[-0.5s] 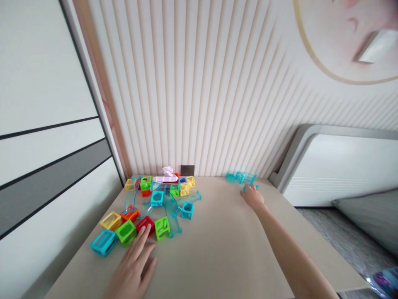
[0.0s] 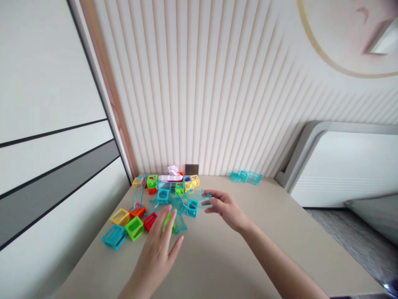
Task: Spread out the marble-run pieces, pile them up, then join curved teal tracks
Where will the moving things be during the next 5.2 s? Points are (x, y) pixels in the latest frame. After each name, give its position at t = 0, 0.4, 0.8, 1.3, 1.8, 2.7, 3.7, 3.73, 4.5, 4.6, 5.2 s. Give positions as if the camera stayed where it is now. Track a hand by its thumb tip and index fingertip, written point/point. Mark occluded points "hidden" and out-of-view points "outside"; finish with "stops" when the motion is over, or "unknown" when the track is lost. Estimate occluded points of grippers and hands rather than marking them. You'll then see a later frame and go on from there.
small translucent teal piece: (235, 177) (235, 177) (233, 175) (206, 176) (208, 180) (210, 186) (205, 181) stops
translucent teal track: (251, 177) (251, 177) (251, 177) (251, 177) (251, 177) (251, 177) (241, 179) (240, 180) (183, 181) (182, 176) (158, 170)
left hand: (178, 235)/(176, 213) (165, 218)/(163, 203) (152, 214)/(150, 206) (159, 221)/(164, 215) (162, 224)/(168, 221) (155, 212)/(152, 202) (215, 228)/(220, 228) (214, 229)/(219, 229) (214, 235)/(215, 232) (214, 236)/(215, 232) (217, 238)/(220, 234)
right hand: (209, 198)/(203, 193) (199, 194)/(195, 196) (233, 180)/(233, 175) (205, 182)/(206, 180) (172, 189)/(168, 176) (208, 189)/(209, 182) (245, 185)/(245, 180) (244, 185)/(244, 180) (185, 187)/(187, 178) (181, 183)/(185, 175) (162, 172)/(165, 164)

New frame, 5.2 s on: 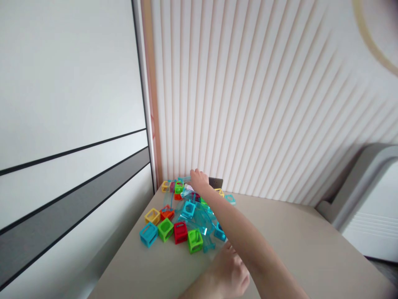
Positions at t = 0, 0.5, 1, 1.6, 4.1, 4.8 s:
left hand: (250, 277)/(253, 272) (249, 278)/(250, 274) (176, 243)/(176, 223) (199, 253)/(204, 234) (204, 278)/(211, 259) (201, 247)/(205, 236)
right hand: (188, 183)/(191, 176) (195, 181)/(193, 178) (225, 242)/(221, 227) (253, 234)/(246, 231) (262, 255)/(254, 240) (229, 241)/(223, 225)

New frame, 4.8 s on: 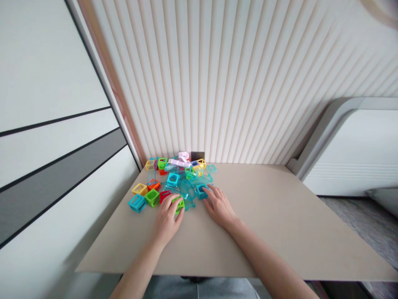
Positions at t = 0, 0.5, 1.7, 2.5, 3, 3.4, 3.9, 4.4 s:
left hand: (181, 207)/(184, 199) (190, 199)/(193, 189) unknown
right hand: (206, 200)/(201, 189) (204, 196)/(200, 188) (224, 203)/(221, 196) (221, 200)/(222, 196) (219, 192)/(219, 180) (206, 187)/(207, 176) (202, 195)/(201, 190) (205, 195)/(202, 192)

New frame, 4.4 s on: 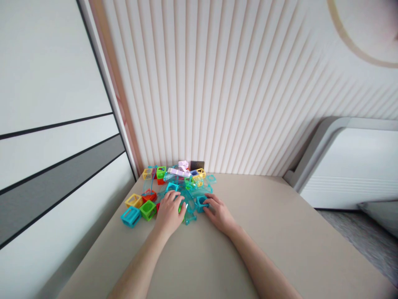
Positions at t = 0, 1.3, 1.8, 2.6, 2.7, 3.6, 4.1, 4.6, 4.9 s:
blue cube block: (201, 203) (217, 193) (208, 203) (205, 207) stops
curved teal track: (203, 190) (203, 190) (203, 190) (203, 190) (199, 192) (201, 192) (197, 196) stops
left hand: (183, 202)/(185, 200) (184, 204)/(186, 204) (184, 202)/(186, 202) (194, 213)/(195, 209) (193, 213)/(195, 209) (192, 205)/(195, 197) (193, 205)/(181, 186) (193, 203)/(187, 195) (190, 200)/(184, 192)
right hand: (205, 208)/(202, 205) (221, 194)/(218, 195) (210, 208)/(210, 195) (208, 196)/(203, 193) (201, 192)/(197, 186) (209, 190)/(207, 190) (204, 204)/(200, 199) (207, 205)/(208, 192) (205, 206)/(207, 192)

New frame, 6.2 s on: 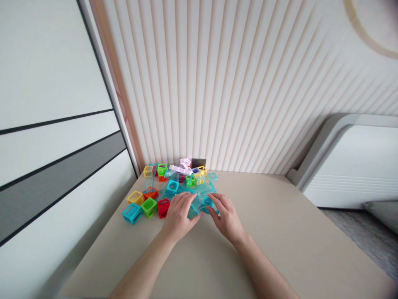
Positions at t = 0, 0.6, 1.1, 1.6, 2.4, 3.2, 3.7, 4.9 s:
blue cube block: (208, 203) (208, 203) (208, 203) (208, 203) (223, 192) (230, 204) (234, 191) (222, 186)
curved teal track: (202, 202) (238, 202) (223, 219) (219, 226) (218, 229) (218, 230) (220, 230) (215, 235)
left hand: (199, 210)/(197, 193) (195, 214)/(196, 202) (198, 214)/(200, 202) (211, 240)/(211, 235) (208, 240)/(214, 231) (216, 240)/(219, 223) (216, 234)/(217, 219) (201, 241)/(201, 225)
right hand: (210, 207)/(207, 194) (242, 204)/(240, 199) (226, 220)/(223, 213) (219, 213)/(215, 205) (225, 190)/(223, 185) (230, 194)/(223, 194) (233, 187)/(230, 183) (226, 218)/(220, 209)

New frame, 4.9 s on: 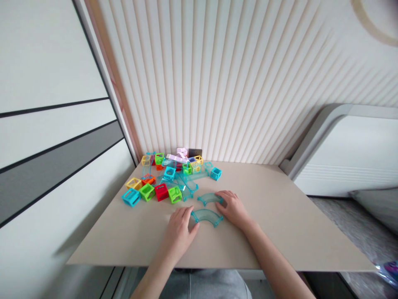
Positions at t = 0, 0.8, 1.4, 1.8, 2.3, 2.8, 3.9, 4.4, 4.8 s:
curved teal track: (210, 198) (207, 211) (207, 211) (206, 209) stops
right hand: (218, 202)/(213, 195) (212, 220)/(211, 208) (215, 219)/(213, 206) (216, 217)/(215, 206) (215, 220)/(216, 205) (214, 222)/(215, 205) (193, 171)/(192, 167) (187, 190)/(187, 179) (193, 182)/(190, 173)

